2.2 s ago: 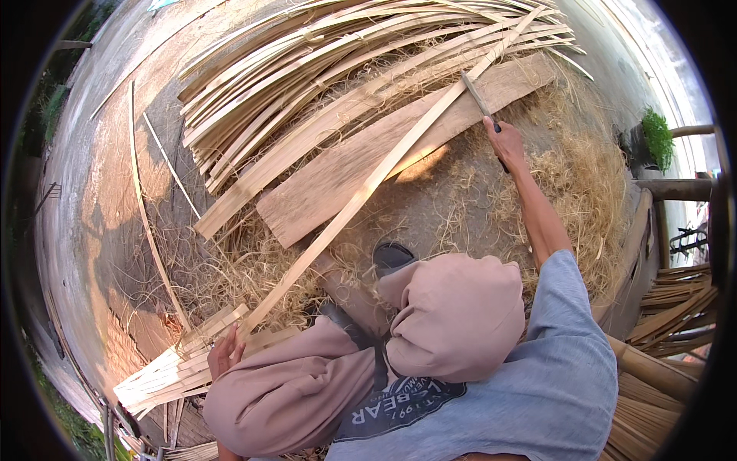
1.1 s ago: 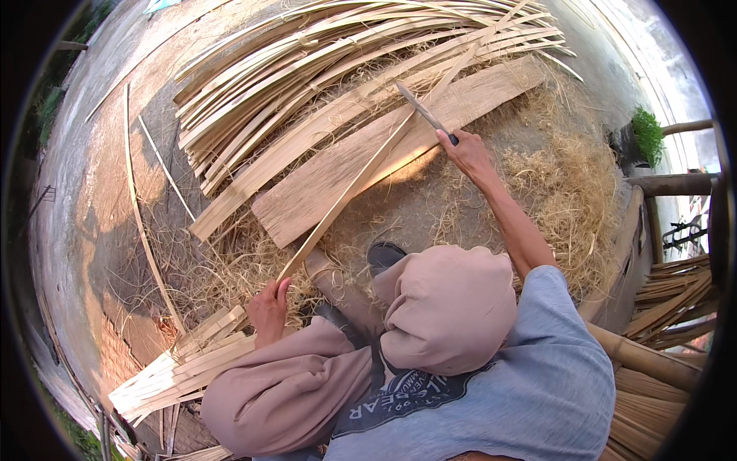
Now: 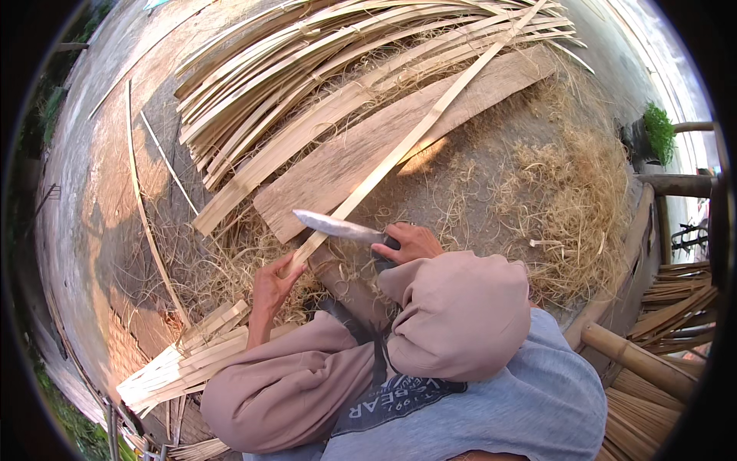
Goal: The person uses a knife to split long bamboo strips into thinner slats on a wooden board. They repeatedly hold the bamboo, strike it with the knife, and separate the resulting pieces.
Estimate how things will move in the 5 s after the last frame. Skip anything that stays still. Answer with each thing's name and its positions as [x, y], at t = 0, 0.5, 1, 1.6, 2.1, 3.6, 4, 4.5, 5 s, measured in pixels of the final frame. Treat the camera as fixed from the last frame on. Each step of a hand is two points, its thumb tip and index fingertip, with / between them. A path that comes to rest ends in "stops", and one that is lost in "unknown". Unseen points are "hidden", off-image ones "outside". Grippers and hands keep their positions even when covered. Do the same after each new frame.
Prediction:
knife with black handle: [355, 232] [396, 160] [454, 105] [376, 191] [393, 177] [454, 110] [375, 207] [462, 111] [424, 138]
long bamboo strip: [426, 123] [406, 126] [414, 114] [409, 116] [404, 117] [396, 143] [405, 143] [405, 141] [396, 147]
left hand: [303, 267]/[292, 257] [304, 263]/[305, 277] [305, 263]/[303, 272] [307, 265]/[311, 293] [304, 272]/[307, 298] [268, 317]/[261, 304] [276, 315]/[266, 297] [262, 331]/[248, 315] [261, 328]/[245, 312]
right hand: [376, 245]/[394, 239] [410, 180]/[427, 194] [456, 118]/[468, 135] [393, 207]/[413, 209] [412, 193]/[434, 192] [459, 123]/[477, 144] [401, 206]/[423, 206] [465, 126]/[478, 144] [439, 153]/[455, 157]

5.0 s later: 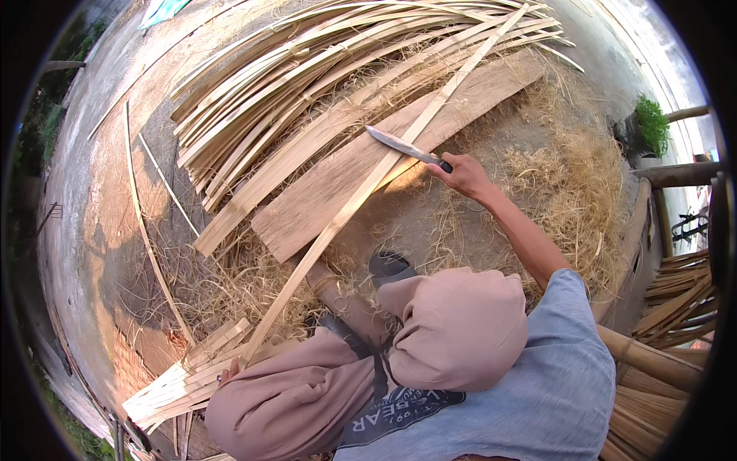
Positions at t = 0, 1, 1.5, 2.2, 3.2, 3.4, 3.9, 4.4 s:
knife with black handle: [415, 152] [386, 180] [394, 154] [384, 197] [342, 274] [348, 271] [385, 185] [369, 207]
long bamboo strip: [388, 163] [398, 146] [385, 160] [387, 163] [381, 140] [377, 146] [379, 139] [375, 144]
left hand: [264, 346]/[248, 331] [315, 263]/[310, 273] [308, 273]/[300, 284] [305, 277]/[297, 261] [320, 190]/[308, 186] [397, 189]/[356, 164] [437, 152]/[398, 118] [434, 154]/[398, 118]
right hand: [430, 166]/[447, 169] [400, 198]/[421, 205] [409, 169]/[431, 173] [401, 218]/[420, 219] [367, 288]/[381, 275] [371, 287]/[376, 275] [389, 221]/[389, 218] [378, 249]/[378, 248]

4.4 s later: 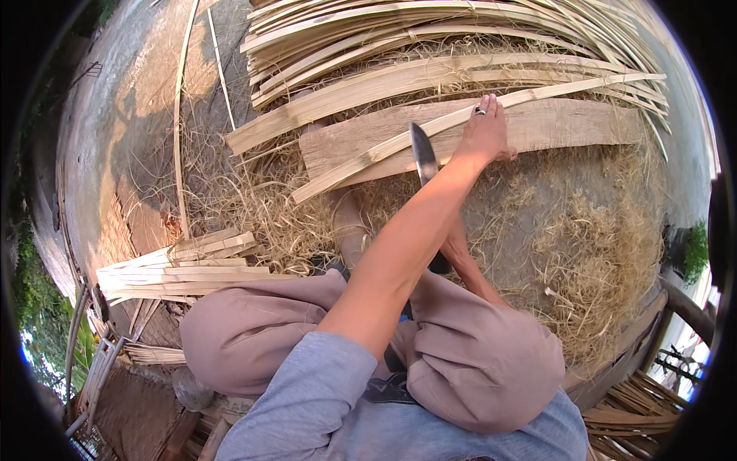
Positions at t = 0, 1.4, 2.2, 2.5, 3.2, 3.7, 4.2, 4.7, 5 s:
knife with black handle: [428, 173] [433, 165] [455, 159] [452, 163] [346, 263] [425, 166] [397, 181] [346, 256] [387, 194]
left hand: [514, 156]/[495, 101] [503, 150]/[483, 96] [513, 160]/[485, 99] [496, 135]/[490, 94] [498, 147]/[487, 101] [494, 135]/[487, 96] [494, 135]/[488, 97] [497, 136]/[486, 100] [503, 110]/[487, 96]
right hand: [419, 220]/[417, 217] [410, 209]/[412, 209] [428, 190]/[426, 204] [428, 188]/[432, 207] [367, 239]/[380, 251] [405, 196]/[412, 218] [395, 200]/[400, 215] [364, 248]/[367, 246] [403, 234]/[402, 230]

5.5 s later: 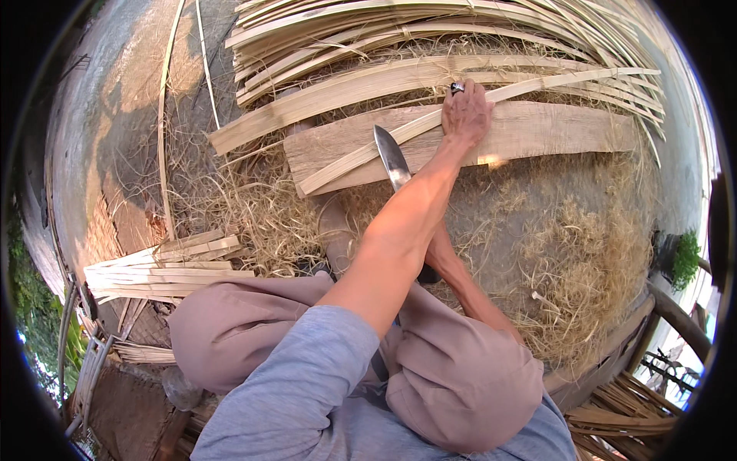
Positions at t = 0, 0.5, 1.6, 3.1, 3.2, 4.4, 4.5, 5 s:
knife with black handle: [400, 176] [339, 255] [352, 230] [361, 219] [370, 209] [377, 179] [322, 227] [394, 186]
long bamboo strip: [454, 113] [445, 116] [447, 118] [447, 122] [447, 124] [439, 115] [438, 115] [447, 121]
left hand: [493, 107]/[478, 99] [492, 107]/[476, 99] [486, 102]/[477, 108] [491, 109]/[479, 103] [491, 109]/[480, 103] [484, 98]/[472, 109] [485, 99]/[472, 110] [502, 166]/[488, 90]
right hand: [411, 206]/[410, 201] [373, 245]/[374, 229] [383, 242]/[386, 232] [378, 242]/[385, 225] [376, 243]/[382, 226] [351, 228]/[354, 224] [341, 250]/[344, 240] [406, 211]/[410, 203]

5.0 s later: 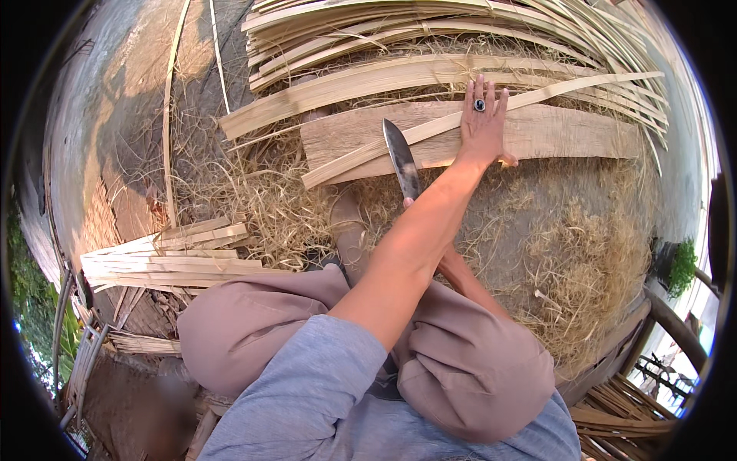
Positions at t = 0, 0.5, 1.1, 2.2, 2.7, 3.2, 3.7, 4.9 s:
knife with black handle: [408, 179] [367, 207] [407, 173] [383, 194] [368, 201] [353, 212] [381, 181] [471, 175]
long bamboo strip: [461, 118] [457, 119] [457, 120] hidden [455, 123] [456, 123] [458, 124] [518, 139]
right hand: [420, 203]/[422, 196] [383, 222]/[387, 221] [372, 217]/[379, 230] [394, 229]/[397, 214] [380, 221]/[385, 224] [366, 230]/[371, 231] [379, 217]/[381, 214] [455, 204]/[461, 218]

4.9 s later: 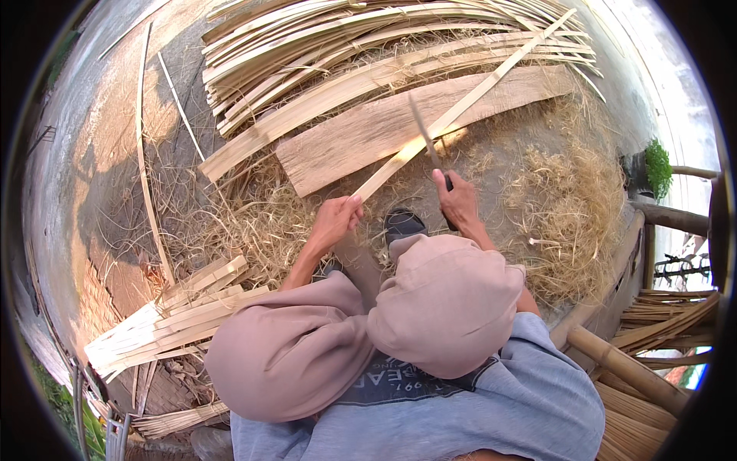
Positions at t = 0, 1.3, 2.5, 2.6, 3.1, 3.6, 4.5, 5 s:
knife with black handle: [433, 154] [505, 128] [524, 123] [512, 119] [440, 131] [359, 206] [454, 134] [460, 130]
long bamboo strip: [461, 107] [437, 123] [419, 126] [405, 127] [420, 122] [414, 126] [413, 136] [404, 136]
left hand: [358, 196]/[359, 218] [268, 254]/[269, 274] [242, 292]/[235, 277] [234, 293]/[226, 277] [272, 255]/[267, 273] [291, 232]/[290, 226] [253, 264]/[256, 240] [278, 241]/[269, 232]
right hand: [428, 183]/[437, 195] [490, 143]/[494, 163] [510, 131]/[513, 154] [510, 130]/[517, 151] [455, 153]/[467, 168] [391, 207]/[411, 209] [466, 154]/[475, 172] [456, 143]/[463, 167]

